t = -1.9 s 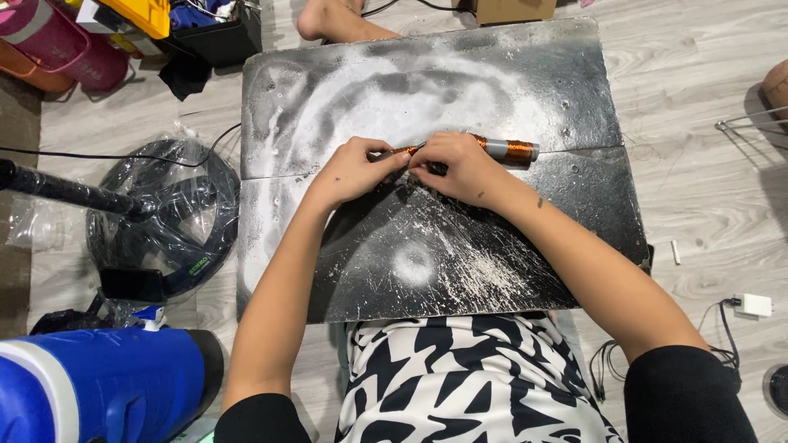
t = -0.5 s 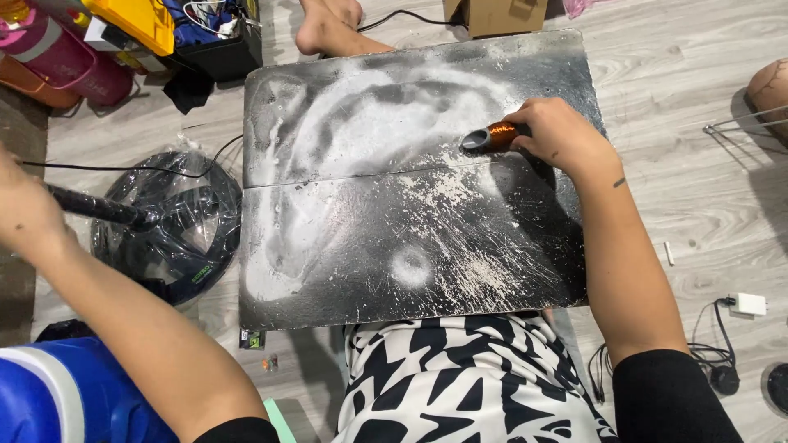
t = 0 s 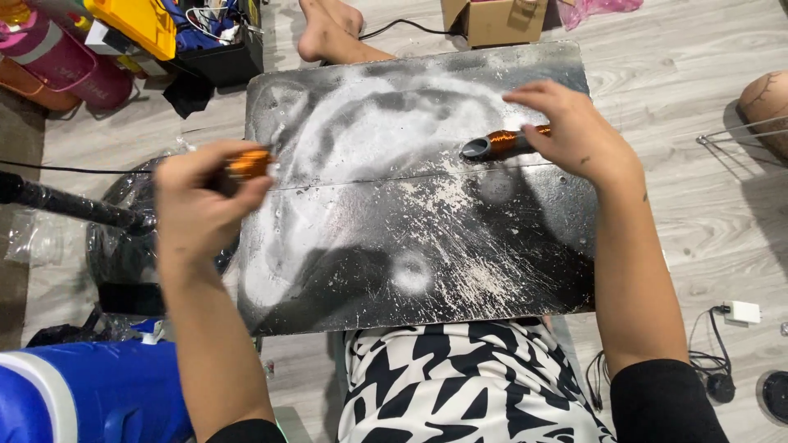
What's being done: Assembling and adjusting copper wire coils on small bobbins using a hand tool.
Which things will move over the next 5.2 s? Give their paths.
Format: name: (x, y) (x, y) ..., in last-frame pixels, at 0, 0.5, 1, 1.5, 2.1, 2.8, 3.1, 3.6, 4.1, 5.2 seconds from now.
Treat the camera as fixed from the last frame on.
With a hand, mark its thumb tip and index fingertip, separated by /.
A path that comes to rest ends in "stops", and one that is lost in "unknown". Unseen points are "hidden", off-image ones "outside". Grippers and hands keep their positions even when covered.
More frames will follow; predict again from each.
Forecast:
tapered bobbin wound with copper wire: (246, 165) (397, 152) (418, 212) (393, 170) (387, 159) (386, 172) (411, 214) (401, 172) (420, 215) (406, 181)
left hand: (276, 183)/(261, 145) (409, 163)/(396, 152) (406, 233)/(404, 213) (387, 202)/(382, 186) (394, 187)/(378, 180) (386, 200)/(372, 195) (406, 237)/(394, 224) (401, 202)/(390, 193) (412, 240)/(404, 221) (415, 207)/(402, 197)
right hand: (528, 129)/(507, 94) (416, 179)/(407, 179) (424, 165)/(422, 167) (415, 185)/(409, 187) (417, 192)/(410, 190) (408, 209)/(402, 211) (412, 177)/(408, 179) (418, 196)/(414, 197) (426, 167)/(424, 167) (418, 179)/(418, 182)

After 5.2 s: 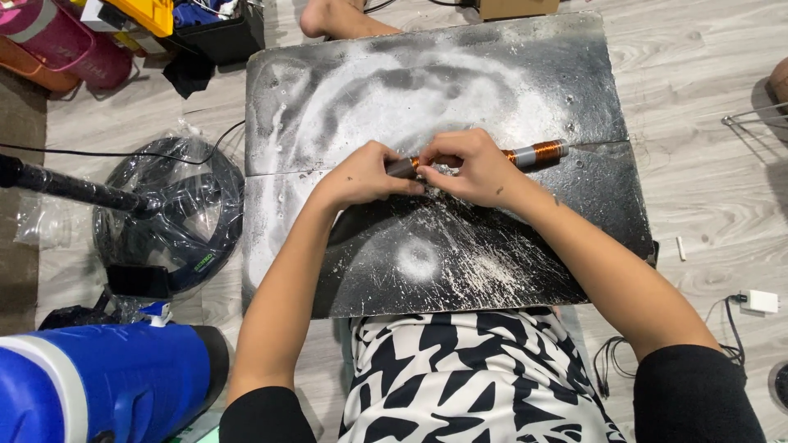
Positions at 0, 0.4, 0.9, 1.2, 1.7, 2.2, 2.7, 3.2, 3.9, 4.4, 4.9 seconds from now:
tapered bobbin wound with copper wire: (410, 166) (406, 144) (383, 130) (274, 96) outside (277, 144) (406, 141) (410, 153) (414, 147) (407, 146) (407, 148)
grey pipe spool with copper wire: (518, 158) (518, 158) (505, 157) (521, 138) (536, 118) (546, 122) stops
left hand: (419, 194)/(405, 183) (410, 156)/(410, 159) (391, 145)/(386, 141) (292, 99)/(281, 98) outside (309, 163)/(299, 126) (413, 156)/(403, 146) (419, 177)/(413, 165) (414, 163)/(415, 155) (394, 138)/(417, 147) (401, 152)/(409, 159)
right hand: (422, 164)/(423, 167) (423, 166)/(418, 164) (497, 184)/(494, 146) (521, 156)/(515, 126) (548, 132)/(530, 102) (511, 110)/(496, 80) (429, 156)/(421, 152) (440, 164)/(427, 160) (441, 149)/(429, 143) (438, 141)/(434, 139) (443, 138)/(436, 136)

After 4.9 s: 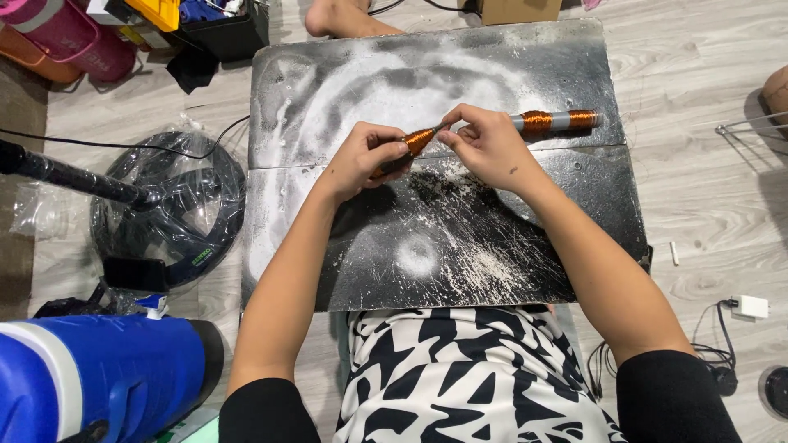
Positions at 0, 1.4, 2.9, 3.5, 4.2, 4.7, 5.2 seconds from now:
tapered bobbin wound with copper wire: (411, 144) (415, 147) (409, 140) (420, 176) (421, 173) (380, 107) (383, 110)
left hand: (405, 147)/(412, 155) (401, 155)/(408, 162) (399, 150)/(397, 159) (410, 179)/(408, 190) (415, 178)/(405, 190) (374, 117)/(380, 126) (386, 117)/(389, 107)
right hand: (447, 135)/(440, 133) (432, 153)/(421, 151) (425, 163)/(421, 162) (429, 154)/(427, 155) (433, 157)/(431, 157) (439, 134)/(429, 125) (456, 111)/(448, 110)

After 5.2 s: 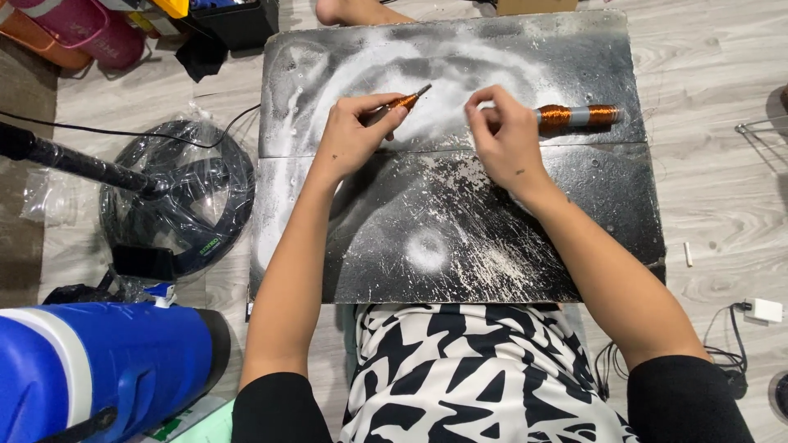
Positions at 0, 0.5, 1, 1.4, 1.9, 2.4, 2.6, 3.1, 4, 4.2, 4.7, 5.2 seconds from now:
tapered bobbin wound with copper wire: (398, 105) (384, 103) (353, 94) (312, 74) (365, 91) (401, 105) (402, 102) (405, 113) (414, 138) (426, 184) (420, 148) (424, 122)
left hand: (401, 112)/(404, 101) (390, 114)/(392, 97) (362, 104)/(364, 83) (319, 80)/(319, 65) (374, 101)/(371, 78) (411, 110)/(411, 96) (410, 105)/(413, 94) (403, 116)/(402, 106) (408, 154)/(401, 133) (419, 195)/(417, 179) (417, 162)/(411, 148) (427, 179)/(420, 166)
right hand: (472, 106)/(464, 106) (551, 61)/(549, 61) (590, 36)/(587, 35) (595, 43)/(592, 38) (459, 104)/(453, 70) (430, 125)/(423, 127) (431, 133)/(416, 138) (432, 136)/(424, 141) (434, 151)/(428, 148) (437, 152)/(435, 151) (442, 148)/(434, 144) (444, 142)/(440, 142)

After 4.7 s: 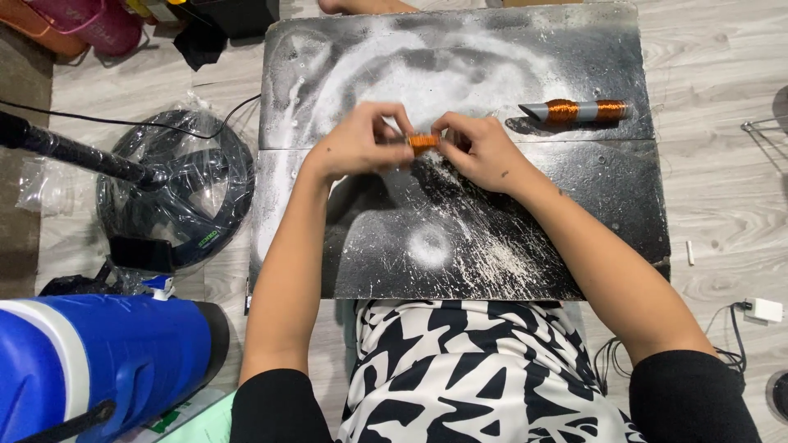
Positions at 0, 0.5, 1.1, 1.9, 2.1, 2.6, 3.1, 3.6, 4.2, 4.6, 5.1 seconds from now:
tapered bobbin wound with copper wire: (419, 143) (423, 116) (416, 112) (423, 120) (431, 174) (415, 115) (428, 151) (430, 185) (424, 182) stops
left hand: (416, 156)/(410, 142) (426, 174)/(419, 161) (414, 130)/(403, 111) (420, 131)/(416, 118) (425, 178)/(421, 169) (411, 127)/(404, 119) (424, 160)/(412, 152) (426, 189)/(416, 180) (419, 184)/(411, 175) stops

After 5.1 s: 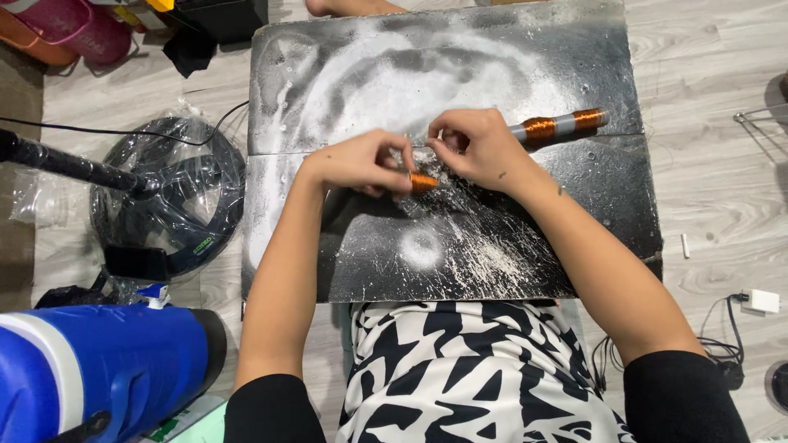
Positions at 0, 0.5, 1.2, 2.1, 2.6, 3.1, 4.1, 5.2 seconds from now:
tapered bobbin wound with copper wire: (420, 182) (421, 183) (413, 159) (427, 180) (412, 116) (427, 188) (416, 111) (408, 117)
left hand: (410, 185)/(407, 174) (412, 188)/(409, 180) (415, 168)/(405, 157) (418, 185)/(415, 179) (407, 129)/(401, 118) (420, 192)/(416, 181) (424, 119)/(427, 121) (425, 130)/(422, 135)
right hand: (438, 140)/(434, 140) (434, 145)/(425, 145) (428, 160)/(426, 156) (438, 137)/(437, 141) (435, 146)/(431, 142) (437, 142)/(435, 140) (448, 128)/(450, 127) (444, 137)/(445, 123)

